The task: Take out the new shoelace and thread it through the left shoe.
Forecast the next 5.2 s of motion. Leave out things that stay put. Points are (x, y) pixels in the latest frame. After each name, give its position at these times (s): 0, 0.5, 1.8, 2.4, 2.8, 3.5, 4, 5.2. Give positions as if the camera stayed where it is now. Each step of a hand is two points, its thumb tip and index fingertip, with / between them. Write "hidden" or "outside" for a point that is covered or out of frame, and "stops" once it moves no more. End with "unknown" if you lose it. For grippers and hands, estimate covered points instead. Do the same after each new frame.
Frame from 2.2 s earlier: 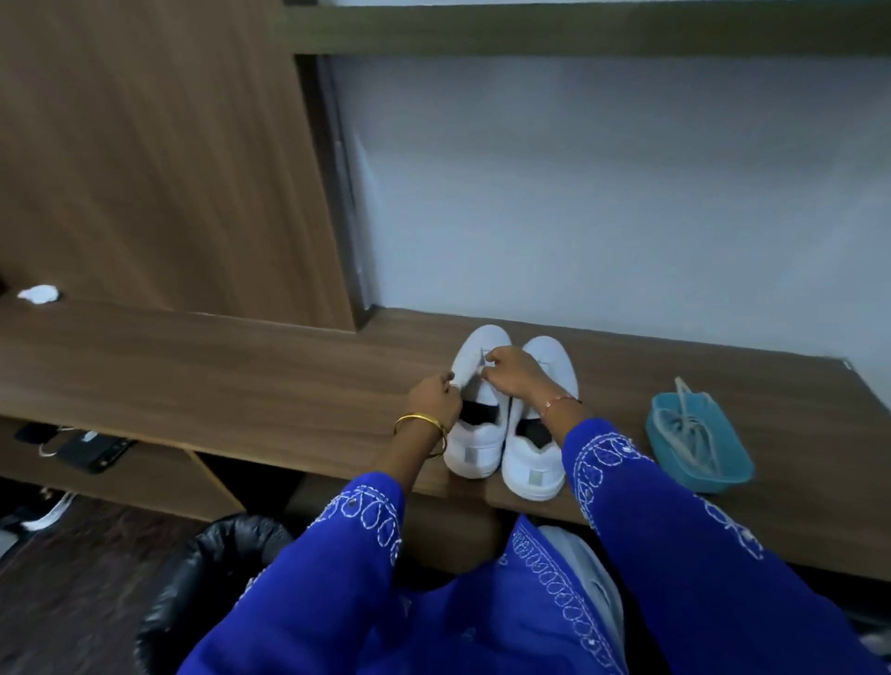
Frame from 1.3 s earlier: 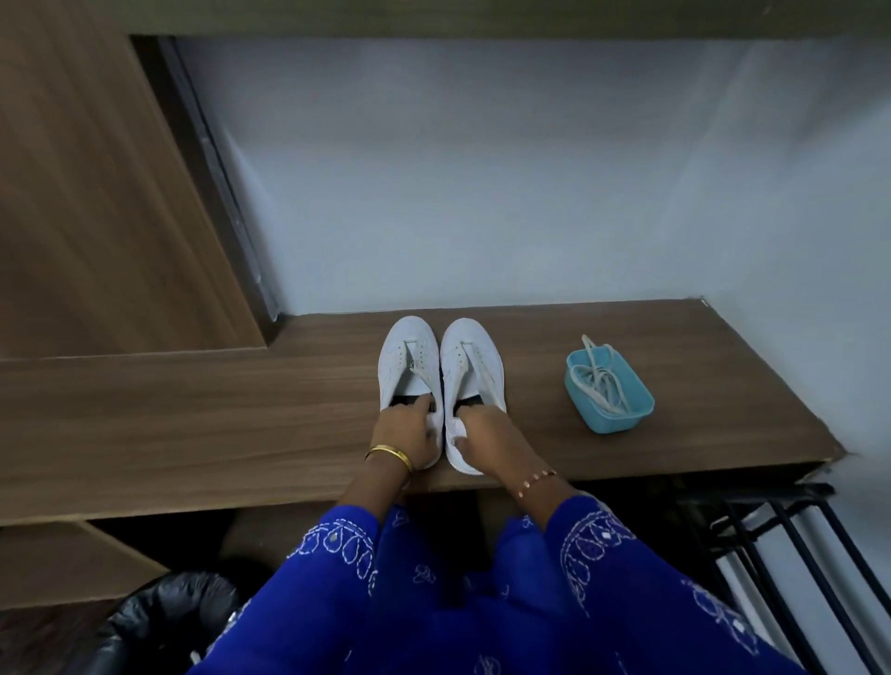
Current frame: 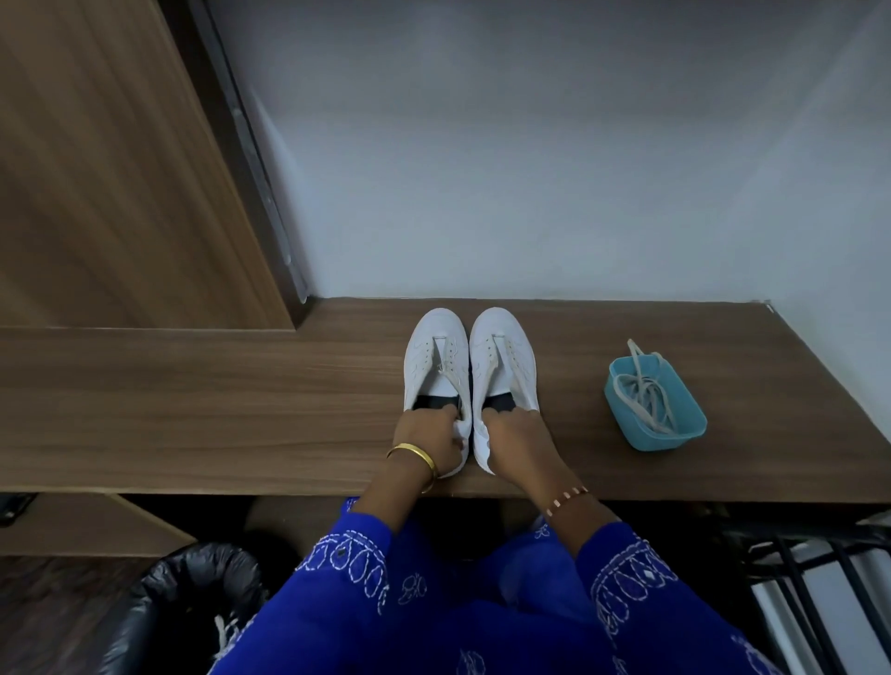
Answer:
off-white shoelace: (643, 391) (643, 391) (643, 391) (637, 386) (636, 387) (646, 393) (665, 351) (595, 362)
left hand: (461, 432)/(450, 413) (463, 431)/(450, 421) (467, 431)/(466, 429) (600, 397)/(597, 385) (618, 424)/(621, 392) (622, 403)/(632, 378) (653, 350)/(671, 368) (570, 313)/(587, 320)
right hand: (493, 434)/(490, 420) (491, 429)/(486, 418) (488, 440)/(486, 428) (653, 385)/(646, 384) (642, 391)/(635, 393) (651, 372)/(653, 383) (697, 277)/(679, 275) (701, 295)/(686, 303)

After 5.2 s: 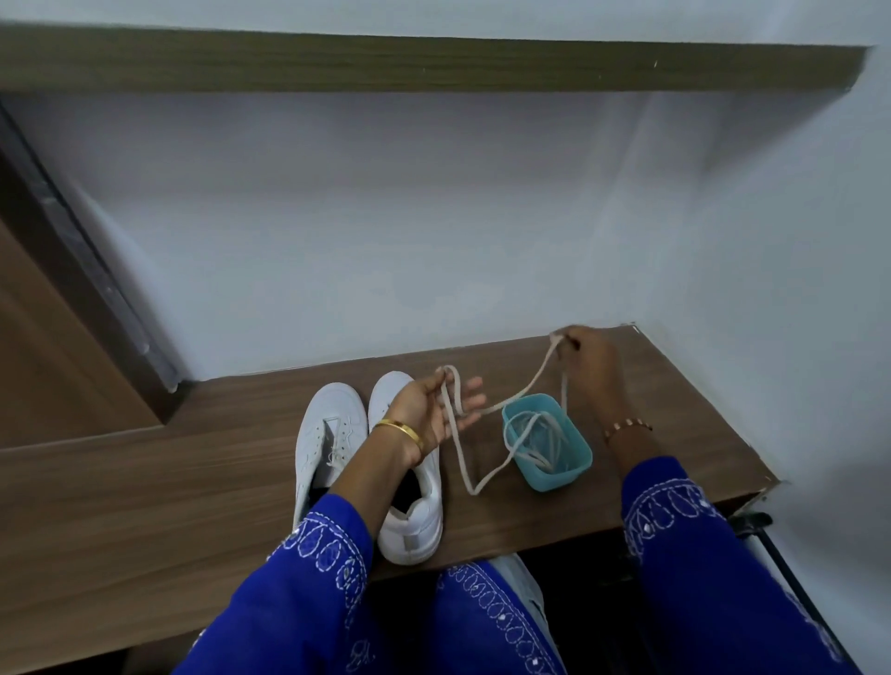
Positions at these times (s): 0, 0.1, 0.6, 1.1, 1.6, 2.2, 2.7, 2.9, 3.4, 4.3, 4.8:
white sneaker: (409, 476) (409, 476) (409, 476) (409, 476) (409, 476) (409, 476) (409, 476) (409, 476) (409, 476) (404, 466) (456, 462)
off-white shoelace: (480, 413) (486, 410) (510, 368) (485, 350) (433, 334) (331, 370) (174, 370) (189, 407) (271, 509) (253, 501) (253, 501)
left hand: (445, 372)/(459, 378) (459, 379)/(476, 384) (499, 355)/(520, 362) (460, 320)/(463, 315) (398, 303)/(398, 300) (284, 344)/(281, 342) (104, 347)/(91, 349) (139, 376)/(126, 373) (243, 475)/(251, 468) (398, 485)/(384, 467) (446, 480)/(444, 478)
right hand: (560, 337)/(550, 345) (560, 304)/(547, 310) (518, 290)/(501, 281) (493, 417)/(494, 399) (491, 437)/(479, 416) (387, 313)/(376, 318) (222, 300)/(202, 308) (214, 360)/(204, 367) (299, 443)/(286, 439) (435, 477)/(430, 481) (490, 465)/(491, 470)

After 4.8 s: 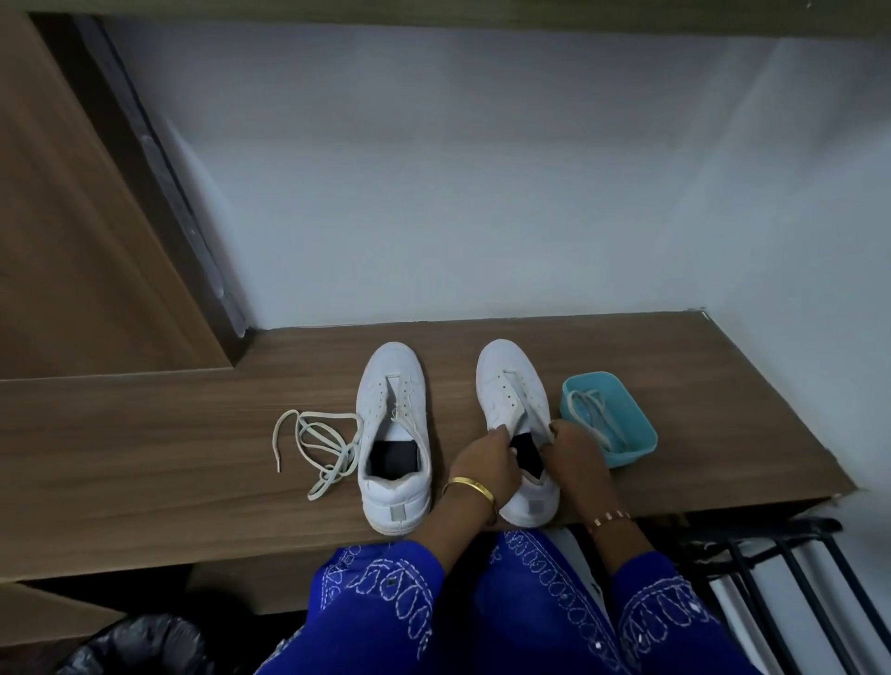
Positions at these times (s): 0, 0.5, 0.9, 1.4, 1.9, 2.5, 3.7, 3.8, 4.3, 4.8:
white sneaker: (393, 437) (388, 438) (395, 447) (401, 461) stops
off-white shoelace: (322, 447) (322, 447) (322, 447) (319, 441) (326, 446) (359, 433) (328, 474) (324, 476) (364, 315) (370, 361)
left hand: (507, 446)/(504, 444) (375, 427)/(390, 411) (371, 472)/(373, 439) (344, 485)/(355, 460) (328, 477)/(325, 492) (339, 404)/(341, 425) (331, 377)/(347, 397) (305, 372)/(321, 391) (228, 356)/(222, 396) (375, 439)/(375, 419)
right hand: (550, 437)/(550, 442) (427, 432)/(434, 427) (430, 465)/(419, 441) (438, 465)/(432, 448) (433, 465)/(424, 460) (364, 439)/(354, 444) (348, 409)/(352, 422) (353, 389)/(355, 418) (467, 270)/(437, 291) (363, 227)/(319, 271)

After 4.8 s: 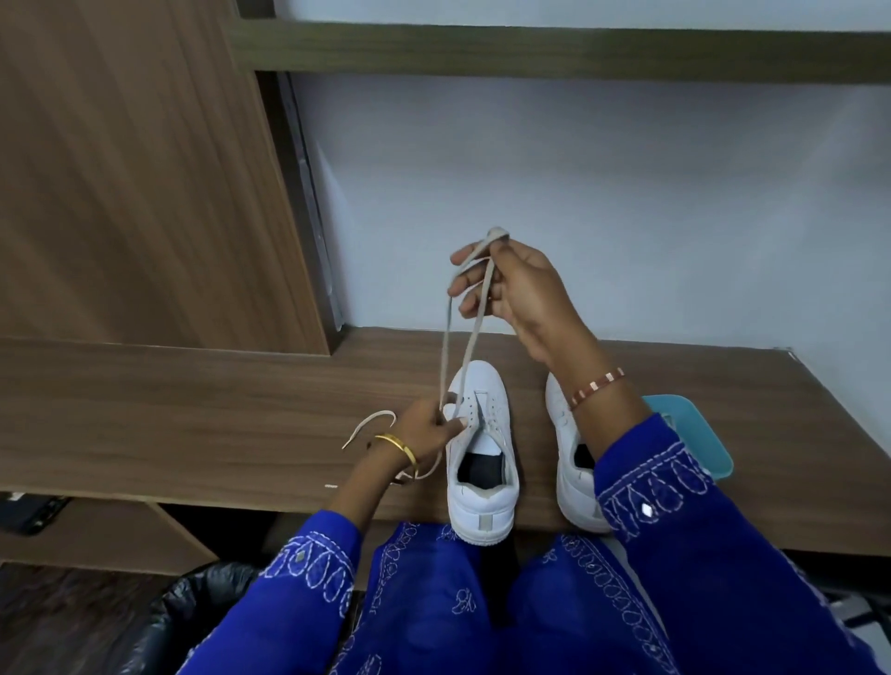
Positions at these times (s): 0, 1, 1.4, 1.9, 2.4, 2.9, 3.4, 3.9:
off-white shoelace: (462, 353) (415, 417) (405, 416) (419, 411) (412, 365) (423, 390) (458, 378) (450, 399)
left hand: (462, 421)/(461, 406) (400, 338)/(418, 340) (407, 354)/(425, 362) (420, 328)/(432, 355) (368, 310)/(380, 318) (375, 352)/(409, 366) (445, 375)/(492, 408) (439, 365)/(455, 364)
right hand: (490, 232)/(452, 264) (431, 391)/(422, 395) (431, 363)/(432, 367) (449, 398)/(435, 386) (451, 373)/(451, 391) (490, 374)/(480, 386) (474, 374)/(464, 374) (477, 389)/(474, 397)

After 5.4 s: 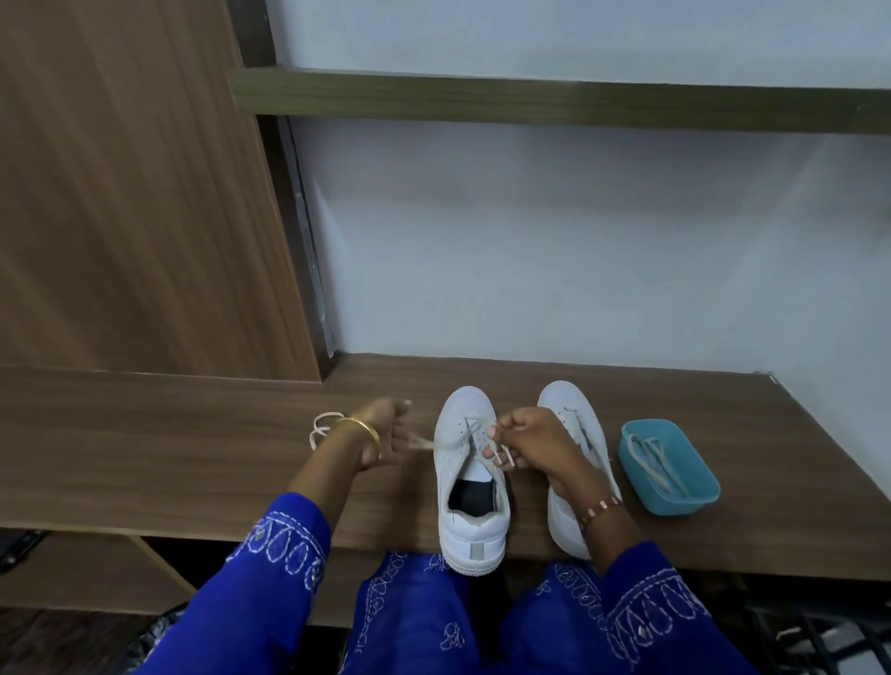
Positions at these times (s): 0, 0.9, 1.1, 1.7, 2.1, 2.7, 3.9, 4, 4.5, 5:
off-white shoelace: (418, 443) (355, 440) (355, 442) (453, 331) (418, 413) (394, 415) stops
left hand: (409, 406)/(407, 420) (460, 428)/(463, 431) (452, 419)/(456, 423) (433, 336)/(434, 304) (417, 428)/(425, 434) (463, 429)/(472, 432) (474, 442)/(469, 422) (473, 443)/(469, 422) (463, 434)/(466, 430) (430, 415)/(434, 416)
right hand: (488, 430)/(490, 437) (463, 434)/(469, 444) (473, 425)/(476, 433) (496, 318)/(498, 300) (504, 415)/(504, 411) (495, 417)/(503, 409) (489, 427)/(488, 420) (488, 427)/(487, 421) (493, 424)/(493, 417) (495, 427)/(497, 410)

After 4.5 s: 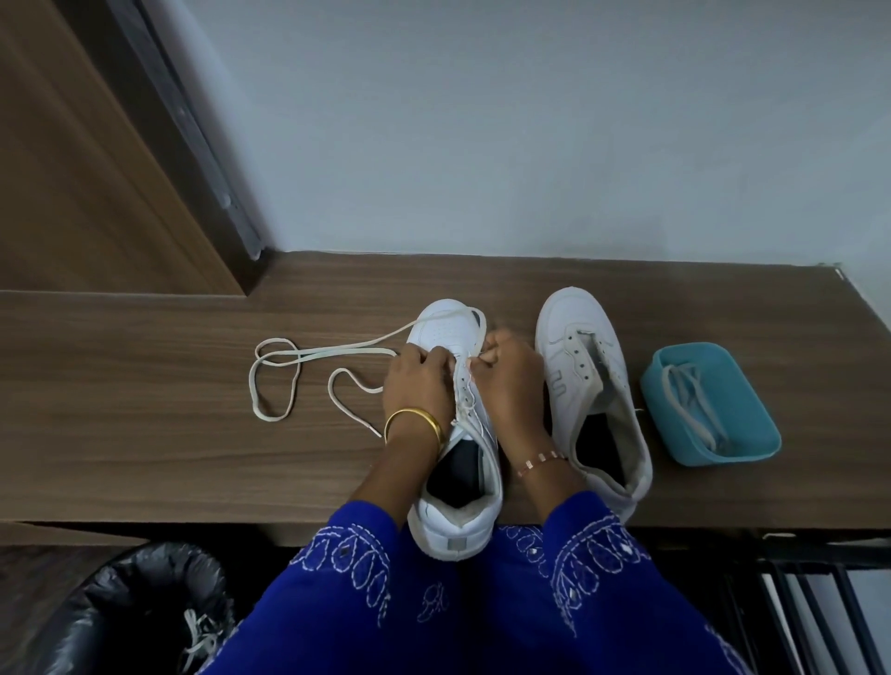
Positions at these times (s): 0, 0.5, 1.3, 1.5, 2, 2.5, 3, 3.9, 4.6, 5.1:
off-white shoelace: (341, 352) (330, 354) (332, 359) (344, 359) (370, 359) (369, 357) (456, 371) (462, 382) (494, 449) (444, 428)
left hand: (437, 371)/(442, 363) (388, 352)/(391, 357) (424, 387)/(435, 375) (438, 400)/(435, 366) (435, 401)/(436, 363) (435, 400)/(436, 362) (436, 403)/(435, 365) stops
right hand: (478, 356)/(479, 346) (481, 361)/(485, 336) (472, 345)/(467, 354) (501, 295)/(498, 305) (540, 334)/(527, 342) (474, 355)/(482, 366) (544, 310)/(538, 340) (502, 351)/(492, 370) (646, 349)/(616, 382) (539, 440)/(542, 427)

